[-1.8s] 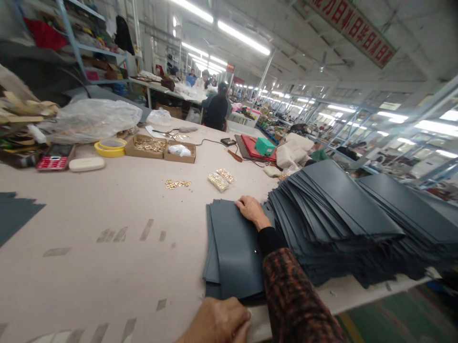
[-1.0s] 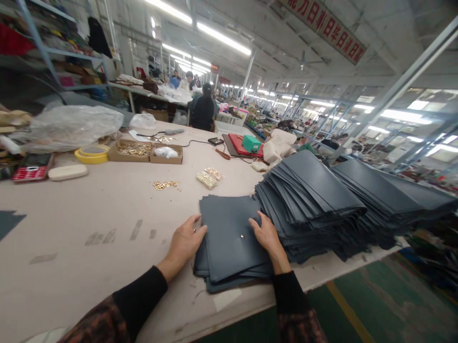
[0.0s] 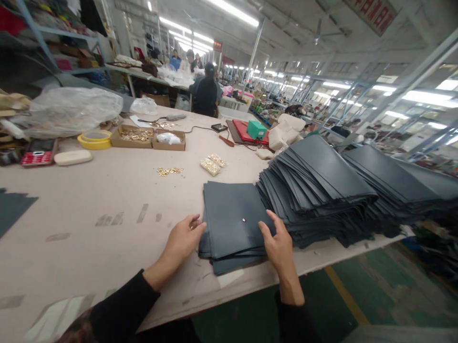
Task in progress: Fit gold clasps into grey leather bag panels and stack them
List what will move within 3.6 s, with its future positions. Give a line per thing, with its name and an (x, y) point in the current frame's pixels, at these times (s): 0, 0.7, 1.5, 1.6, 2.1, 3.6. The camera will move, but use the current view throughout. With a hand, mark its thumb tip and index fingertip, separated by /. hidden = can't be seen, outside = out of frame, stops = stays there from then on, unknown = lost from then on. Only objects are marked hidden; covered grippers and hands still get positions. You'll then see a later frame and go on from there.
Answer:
grey leather panel: (13, 210) (13, 210) (13, 210) (13, 210) (13, 210) outside
handful of gold clasps: hidden hidden (130, 277) (70, 324) hidden hidden
left hand: (204, 223)/(201, 216) (209, 225)/(211, 222) (132, 284)/(147, 236) (74, 332)/(107, 259) unknown
right hand: (263, 223)/(266, 213) (240, 256)/(238, 262) (178, 285)/(168, 276) (112, 316)/(72, 325) unknown

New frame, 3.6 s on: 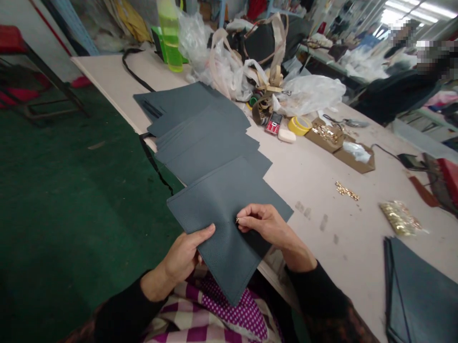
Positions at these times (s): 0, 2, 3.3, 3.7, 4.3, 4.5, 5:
grey leather panel: (228, 221) hidden hidden (282, 218) (282, 217) (290, 216) (290, 216)

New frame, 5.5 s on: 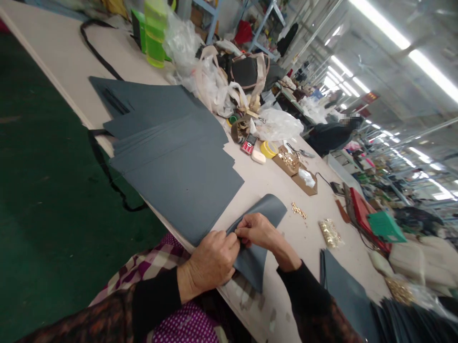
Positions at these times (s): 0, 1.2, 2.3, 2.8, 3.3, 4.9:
grey leather panel: (256, 238) (380, 321) (371, 325) stops
grey leather panel: (182, 186) (182, 186) (182, 186) (182, 186) (184, 182) (259, 248)
gold clasp: hidden (375, 330) (377, 342) stops
left hand: (232, 264)/(236, 249) (263, 288)/(265, 256) unknown
right hand: (238, 233)/(239, 236) outside unknown

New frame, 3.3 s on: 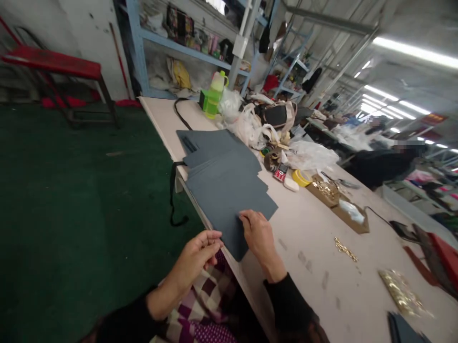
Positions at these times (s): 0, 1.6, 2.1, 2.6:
grey leather panel: (230, 200) (302, 280) (300, 279) (297, 278)
left hand: (223, 241)/(222, 235) (260, 289)/(280, 271) unknown
right hand: (243, 218)/(238, 217) (307, 263)/(305, 267) (349, 253)/(340, 247) (358, 254)/(349, 251)

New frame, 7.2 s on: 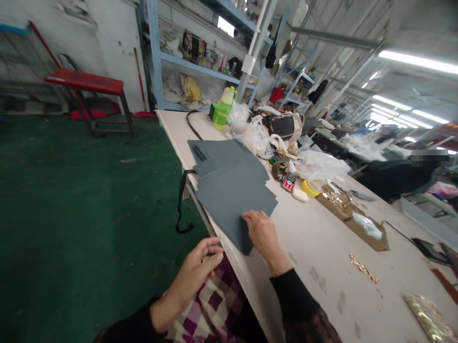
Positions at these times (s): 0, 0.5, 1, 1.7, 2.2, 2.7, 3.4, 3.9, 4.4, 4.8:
grey leather panel: (236, 200) (240, 250) (239, 248) (263, 259) (273, 273) (281, 279) (301, 283) (304, 272) (303, 279) outside
gold clasp: hidden hidden (253, 247) hidden hidden hidden hidden hidden (307, 281) outside
left hand: (223, 251)/(221, 241) (232, 260)/(227, 267) (234, 250)/(228, 262) (263, 281)/(275, 259) (260, 286)/(282, 276) (255, 285)/(285, 277) (273, 300)/(279, 291) unknown
right hand: (249, 219)/(243, 220) (249, 255)/(250, 257) (242, 246)/(242, 247) (276, 258)/(277, 258) (365, 272)/(358, 264) (364, 265)/(357, 261) (287, 276)/(281, 277) (284, 276)/(281, 275) (291, 275)/(296, 268) outside/(404, 323)

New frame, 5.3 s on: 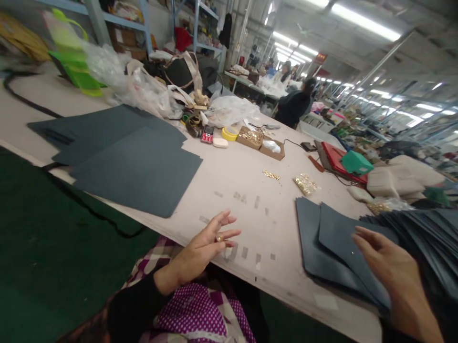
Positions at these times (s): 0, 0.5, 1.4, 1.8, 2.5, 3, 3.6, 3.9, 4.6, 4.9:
grey leather panel: (351, 248) (273, 214) stops
grey leather panel: (143, 173) (143, 173) (143, 173) (143, 173) (143, 173) (143, 173) (143, 173) (143, 173) (174, 221) (179, 220)
gold clasp: (352, 252) (332, 248) hidden hidden hidden hidden hidden hidden hidden hidden
handful of gold clasps: (218, 238) (203, 228) (179, 223) (178, 223) (171, 222) (157, 220) (150, 221) (120, 242) (134, 256) hidden
left hand: (227, 240)/(231, 211) (205, 219)/(208, 199) (180, 225)/(189, 222) (177, 225)/(186, 225) (169, 224)/(179, 226) (156, 224)/(162, 224) (144, 221)/(153, 223) (128, 225)/(133, 228) (154, 242)/(162, 242) (161, 228)/(167, 233)
right hand: (353, 238)/(353, 231) (203, 238)/(201, 229) (183, 225)/(179, 221) (178, 226)/(179, 224) (171, 225)/(172, 222) (163, 221)/(157, 218) (159, 224)/(157, 220) (161, 193)/(158, 196) (183, 220)/(183, 223) (173, 218)/(178, 220)

